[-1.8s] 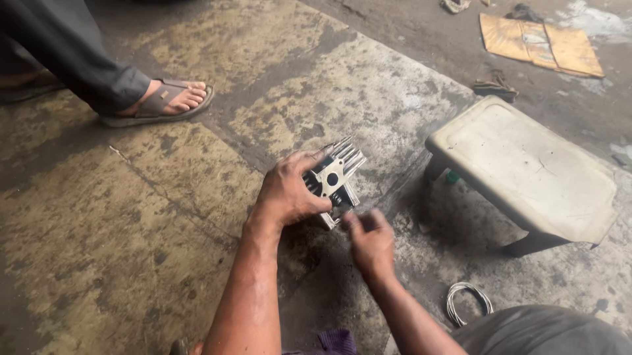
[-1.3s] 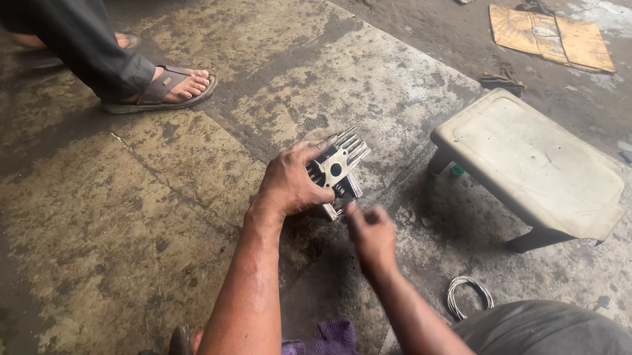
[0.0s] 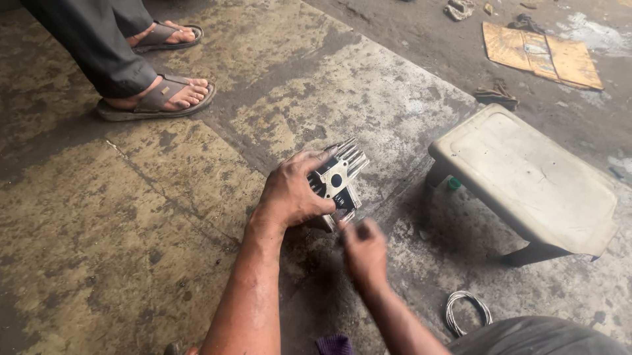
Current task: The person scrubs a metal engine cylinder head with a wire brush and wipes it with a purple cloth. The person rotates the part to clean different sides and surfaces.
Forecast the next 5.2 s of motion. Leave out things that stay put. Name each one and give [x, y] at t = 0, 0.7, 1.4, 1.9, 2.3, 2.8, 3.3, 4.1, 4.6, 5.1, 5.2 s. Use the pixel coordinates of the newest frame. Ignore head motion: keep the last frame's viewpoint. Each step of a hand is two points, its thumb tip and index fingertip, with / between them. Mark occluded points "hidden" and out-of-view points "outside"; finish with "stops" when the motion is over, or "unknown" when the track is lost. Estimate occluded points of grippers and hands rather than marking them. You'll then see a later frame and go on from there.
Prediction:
metal engine cylinder head: [335, 184] [334, 185] [334, 180] [333, 176] [330, 179] [291, 188] [294, 188] [273, 196] [317, 199] [309, 203] [292, 211]
purple cloth: [334, 346] [334, 346] hidden hidden hidden [324, 284] [338, 190] [407, 184] [407, 184] [404, 179] [406, 174]
thin dark wire brush: [341, 219] [348, 204] [354, 190] [356, 187] [401, 221] [416, 262] stops
left hand: [331, 201]/[326, 152] [336, 202]/[326, 150] [336, 203]/[322, 151] [334, 192]/[324, 141] [330, 200]/[315, 141] [280, 185]/[253, 156] [292, 192]/[276, 166] [236, 213]/[246, 212] [344, 220]/[326, 203] [335, 208]/[276, 180] [320, 214]/[258, 198]
right hand: [342, 220]/[345, 228] [318, 246]/[328, 245] [359, 188]/[359, 187] [356, 184]/[361, 182] [387, 234]/[401, 229] [355, 271]/[357, 253] [334, 205]/[327, 183] [378, 229]/[392, 220] [357, 188]/[359, 178] [419, 182]/[420, 181] [432, 175]/[425, 176]

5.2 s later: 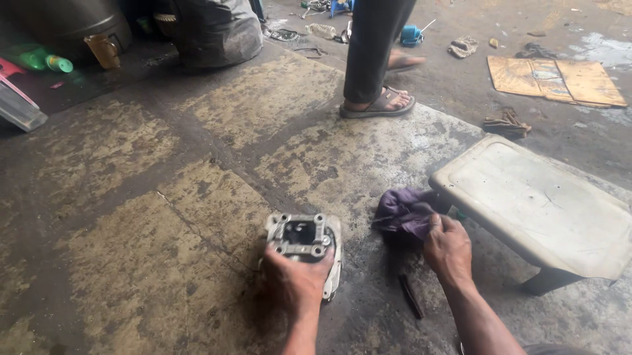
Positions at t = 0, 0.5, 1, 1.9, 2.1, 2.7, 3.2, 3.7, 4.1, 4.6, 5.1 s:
metal engine cylinder head: [305, 251] [299, 252] [302, 259] [297, 260] [297, 260] [298, 258] [294, 261] stops
purple cloth: [405, 212] [386, 241] [420, 265] [382, 272] [378, 265] [380, 249] [370, 265] [396, 292] [368, 272] [363, 253] [349, 268]
left hand: [331, 253]/[274, 240] [324, 255]/[262, 236] [415, 225]/[412, 223] [325, 244]/[294, 217] [325, 240]/[296, 215] [319, 234]/[297, 216] [319, 236]/[297, 217] [320, 239]/[297, 217] [317, 236]/[294, 215] [314, 242]/[301, 219] [305, 241]/[300, 219]
right hand: [436, 211]/[431, 212] [420, 209]/[414, 215] [423, 196]/[407, 209] [345, 286]/[335, 254] [337, 261]/[335, 241] [394, 220]/[388, 222] [334, 290]/[330, 257] [397, 218]/[392, 221] [334, 283]/[329, 268] [365, 251]/[371, 254] [371, 274]/[358, 251]

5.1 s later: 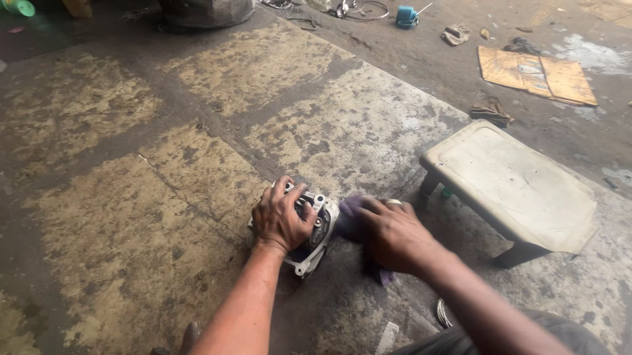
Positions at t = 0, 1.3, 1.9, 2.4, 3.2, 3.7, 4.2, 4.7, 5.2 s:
metal engine cylinder head: [296, 229] [306, 229] [306, 226] [305, 227] [305, 226] [304, 228] [300, 227] [303, 228] [319, 220]
flat metal scraper blade: [388, 338] [339, 216] [334, 219] [331, 220] [332, 225] [340, 199] [330, 212] [338, 211] [369, 223]
left hand: [306, 210]/[301, 188] [293, 203]/[284, 184] [289, 205]/[280, 189] [289, 204]/[281, 188] [291, 202]/[280, 188] [306, 204]/[277, 185] [322, 228]/[278, 191] [329, 236]/[287, 190] [342, 242]/[342, 180]
right hand: [368, 243]/[357, 222] [350, 213]/[353, 202] [347, 223]/[345, 238] [343, 221]/[344, 234] [347, 225]/[349, 237] [355, 202]/[347, 199] [342, 218]/[342, 213] [348, 215]/[349, 220] [363, 227]/[365, 221]

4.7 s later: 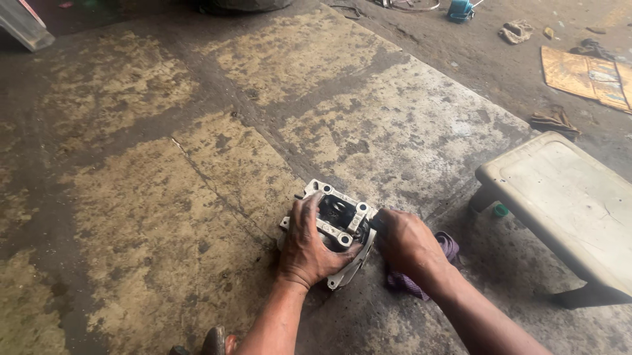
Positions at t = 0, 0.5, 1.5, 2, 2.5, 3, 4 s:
metal engine cylinder head: [331, 233] [350, 227] [343, 227] [352, 222] [350, 224] stops
flat metal scraper blade: [375, 223] [401, 236] [385, 250] [377, 247] [374, 244] [386, 243] [386, 240]
left hand: [358, 245]/[318, 190] [371, 253]/[380, 186] [359, 246]/[366, 181] [364, 243]/[376, 183] [361, 244]/[377, 188] [364, 246]/[376, 187] [360, 245]/[372, 185]
right hand: [380, 224]/[380, 230] [395, 239]/[397, 232] [383, 254]/[385, 249] [382, 252]/[380, 244] [382, 253]/[383, 242] [384, 245]/[388, 235] [391, 238]/[391, 240]

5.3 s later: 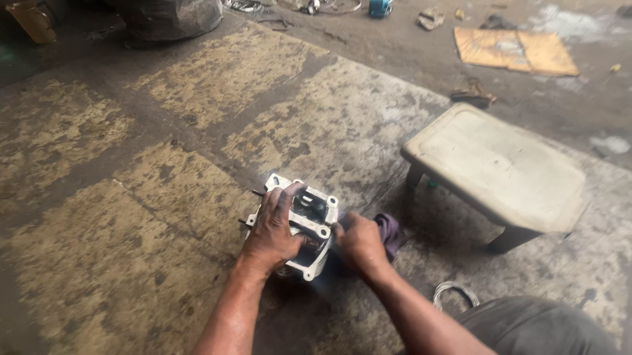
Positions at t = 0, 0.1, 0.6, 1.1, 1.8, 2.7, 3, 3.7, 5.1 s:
metal engine cylinder head: [294, 226] [292, 221] [289, 223] [289, 230] [277, 229] [281, 226] [282, 228] [287, 224] [273, 219]
purple cloth: [385, 236] [385, 236] [385, 236] [351, 238] [330, 239] [343, 237] [320, 225] [321, 266] [350, 218]
flat metal scraper blade: [336, 229] [333, 228] [315, 248] [382, 310] stops
left hand: [305, 236]/[301, 185] [304, 235]/[301, 183] [301, 238]/[294, 186] [303, 247]/[278, 183] [306, 248]/[281, 186] [306, 237]/[271, 187] [304, 235]/[271, 181] [282, 224]/[276, 179] [351, 193]/[380, 185]
right hand: [333, 227]/[334, 225] [332, 227]/[333, 224] [323, 255]/[317, 242] [354, 250]/[378, 254] [328, 243]/[321, 211] [379, 199]/[375, 206] [342, 244]/[327, 203] [341, 252]/[331, 257] [346, 178]/[345, 188]

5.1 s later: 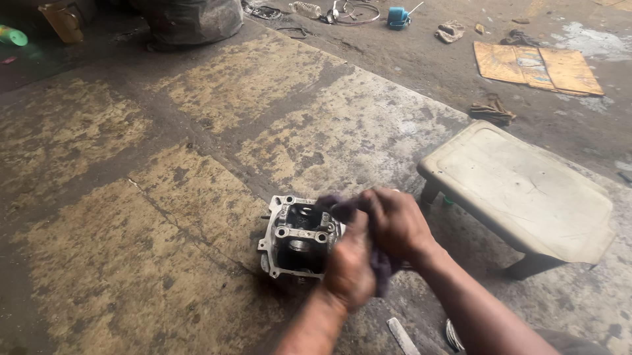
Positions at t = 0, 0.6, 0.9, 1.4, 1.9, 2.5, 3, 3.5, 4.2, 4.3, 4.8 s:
purple cloth: [369, 242] [331, 256] [341, 238] [356, 239] [235, 209] [257, 207] [337, 226] [262, 239] [266, 232] [265, 232] [269, 237]
flat metal scraper blade: [402, 336] [402, 336] [402, 336] [402, 336] [402, 336] [412, 319] [380, 268] [347, 217] [334, 215] [336, 222] [343, 222]
left hand: [367, 212]/[396, 206] [301, 177]/[310, 173] [351, 194]/[324, 172] [357, 194]/[352, 178] [193, 150]/[211, 154] [217, 163]/[227, 152] [330, 182]/[318, 166] [307, 208]/[274, 191] [314, 247]/[285, 186] [313, 245]/[285, 185] [303, 244]/[286, 190]
right hand: [362, 196]/[360, 205] [362, 210]/[310, 229] [432, 181]/[350, 169] [374, 189]/[377, 158] [377, 321]/[395, 304] [399, 310]/[414, 296] [339, 233]/[334, 224] [359, 221]/[354, 219] [343, 222]/[347, 227] [340, 226]/[347, 237] [340, 226]/[346, 237]

